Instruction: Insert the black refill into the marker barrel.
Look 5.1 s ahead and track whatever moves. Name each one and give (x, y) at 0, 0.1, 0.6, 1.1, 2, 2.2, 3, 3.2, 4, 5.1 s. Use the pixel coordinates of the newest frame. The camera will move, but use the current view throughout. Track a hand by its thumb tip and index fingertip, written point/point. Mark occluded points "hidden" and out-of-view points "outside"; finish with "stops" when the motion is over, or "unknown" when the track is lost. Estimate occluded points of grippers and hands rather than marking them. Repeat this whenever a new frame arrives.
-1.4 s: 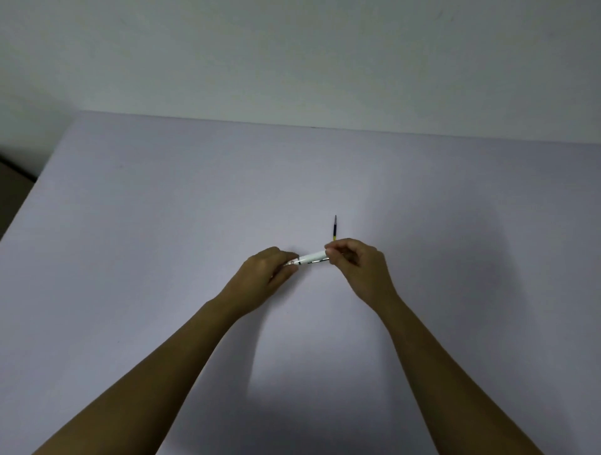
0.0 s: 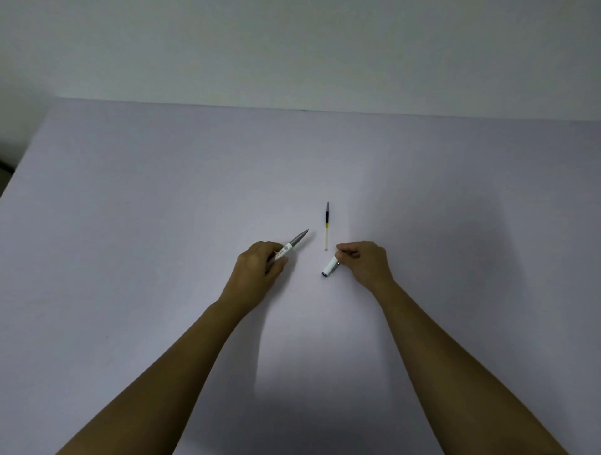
white marker barrel: (276, 257) (275, 256) (273, 249) (287, 240) (286, 244) (288, 249) (293, 245) (294, 248) (293, 238) (291, 244)
gray metal marker tip section: (300, 237) (300, 234) (303, 235) (323, 237) (327, 240) (332, 246) (335, 240) (338, 242) (341, 228) (369, 188)
left hand: (281, 256)/(282, 247) (282, 253)/(283, 247) (277, 249)/(278, 248) (289, 244)/(287, 236) (290, 251)/(284, 243) (290, 254)/(286, 246) (295, 253)/(292, 245) (296, 253)/(292, 245) (298, 243)/(293, 233) (297, 250)/(290, 242)
right hand: (338, 253)/(340, 246) (339, 254)/(342, 246) (353, 221)/(348, 219) (317, 241)/(315, 241) (321, 236)/(318, 241) (321, 251)/(321, 246) (326, 237)/(329, 242) (325, 243)/(329, 237) (326, 224)/(327, 232) (371, 181)/(372, 170)

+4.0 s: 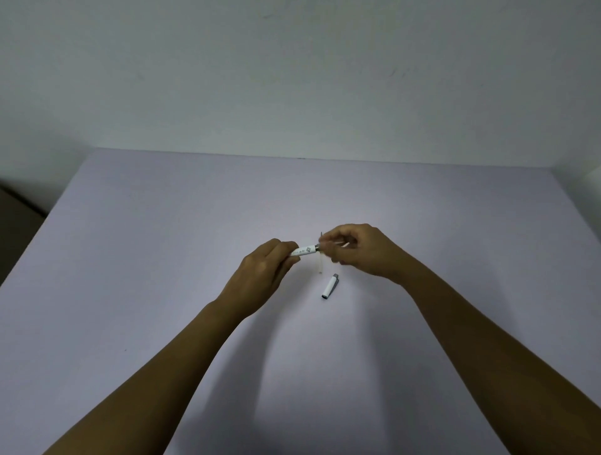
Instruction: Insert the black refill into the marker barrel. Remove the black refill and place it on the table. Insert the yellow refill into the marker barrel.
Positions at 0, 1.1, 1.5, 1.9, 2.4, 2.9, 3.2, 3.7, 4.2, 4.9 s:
white marker barrel: (294, 253) (291, 261) (289, 267) (290, 262) (300, 258) (284, 252) (283, 243) (287, 240) (273, 245) (286, 227)
gray metal marker tip section: (331, 245) (351, 216) (339, 291) stops
white refill with black tip: hidden (303, 244) (300, 251) (300, 246) (311, 242) (330, 238) (329, 249) stops
clear refill with yellow and black ink: (321, 253) (321, 253) (321, 253) (321, 253) (321, 253) (321, 253) (321, 253) (321, 253) (314, 247) (319, 185)
left hand: (298, 257)/(293, 251) (296, 264)/(291, 259) (294, 270)/(289, 265) (293, 265)/(288, 260) (302, 260)/(297, 258) (288, 253)/(284, 251) (286, 244)/(282, 243) (289, 242)/(285, 239) (276, 247)/(272, 246) (291, 228)/(288, 225)
right hand: (319, 241)/(320, 248) (352, 211)/(353, 202) (336, 287)/(343, 286) (340, 275)/(347, 281) (317, 230)/(312, 227) (329, 221)/(331, 223) (323, 234)/(332, 235) (324, 232)/(332, 234) (312, 238)/(316, 234) (322, 180)/(324, 172)

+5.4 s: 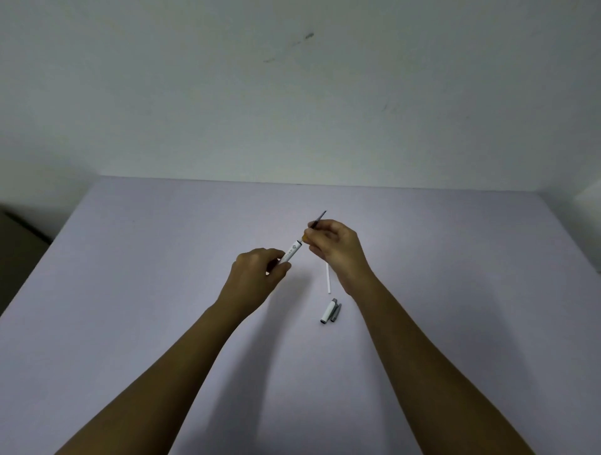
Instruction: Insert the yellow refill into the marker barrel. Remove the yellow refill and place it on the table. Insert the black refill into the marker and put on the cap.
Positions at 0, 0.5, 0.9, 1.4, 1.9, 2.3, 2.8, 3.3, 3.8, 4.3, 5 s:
white marker barrel: (286, 258) (281, 256) (280, 275) (280, 277) (283, 272) (279, 270) (282, 270) (286, 268) (285, 261) stops
gray metal marker tip section: (336, 312) (336, 312) (336, 312) (343, 321) (339, 237) (332, 231) (329, 236) (326, 241) (321, 253) stops
clear refill with yellow and black ink: (306, 237) (292, 243) (291, 262) (291, 264) (296, 261) (293, 259) (296, 260) (302, 259) hidden hidden hidden
left hand: (287, 262)/(282, 266) (279, 263)/(264, 277) (277, 282)/(264, 295) (278, 284)/(265, 297) (281, 276)/(273, 286) (276, 275)/(268, 284) (278, 275)/(268, 286) (281, 274)/(273, 283) (278, 264)/(286, 262) (278, 265)/(285, 260) (279, 263)/(288, 258)
right hand: (310, 226)/(307, 225) (326, 222)/(320, 232) (343, 304)/(345, 304) (342, 311)/(347, 307) (345, 232)/(346, 227) (339, 227)/(340, 222) (336, 230)/(337, 224) (332, 235)/(333, 229) (324, 255)/(323, 251) (321, 252)/(320, 250) (322, 250)/(324, 254)

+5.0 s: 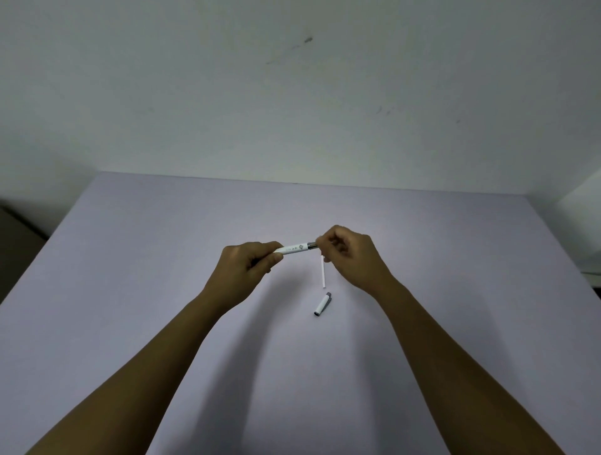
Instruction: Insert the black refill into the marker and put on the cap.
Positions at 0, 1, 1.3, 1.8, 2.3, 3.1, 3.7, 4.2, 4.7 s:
white marker barrel: (285, 250) (285, 250) (287, 252) (287, 251) (281, 255) (271, 253) (276, 249) (285, 260) (298, 275)
white marker cap: (323, 304) (323, 304) (323, 304) (323, 304) (323, 304) (327, 228) (306, 233) (307, 234) (301, 249)
gray metal marker tip section: (319, 244) (319, 244) (320, 246) (320, 245) (313, 246) (299, 240) hidden hidden hidden
left hand: (277, 253)/(286, 248) (277, 253)/(285, 247) (278, 254)/(287, 249) (280, 254)/(288, 249) (272, 258)/(279, 258) (265, 257)/(271, 254) (268, 253)/(273, 253) (283, 265)/(276, 276) (299, 275)/(296, 287)
right hand: (319, 241)/(320, 245) (315, 240)/(317, 247) (315, 238)/(318, 250) (318, 235)/(322, 249) (338, 270)/(342, 276) (334, 219)/(337, 223) (313, 223)/(319, 226) (324, 230)/(319, 231) (335, 305)/(346, 288)

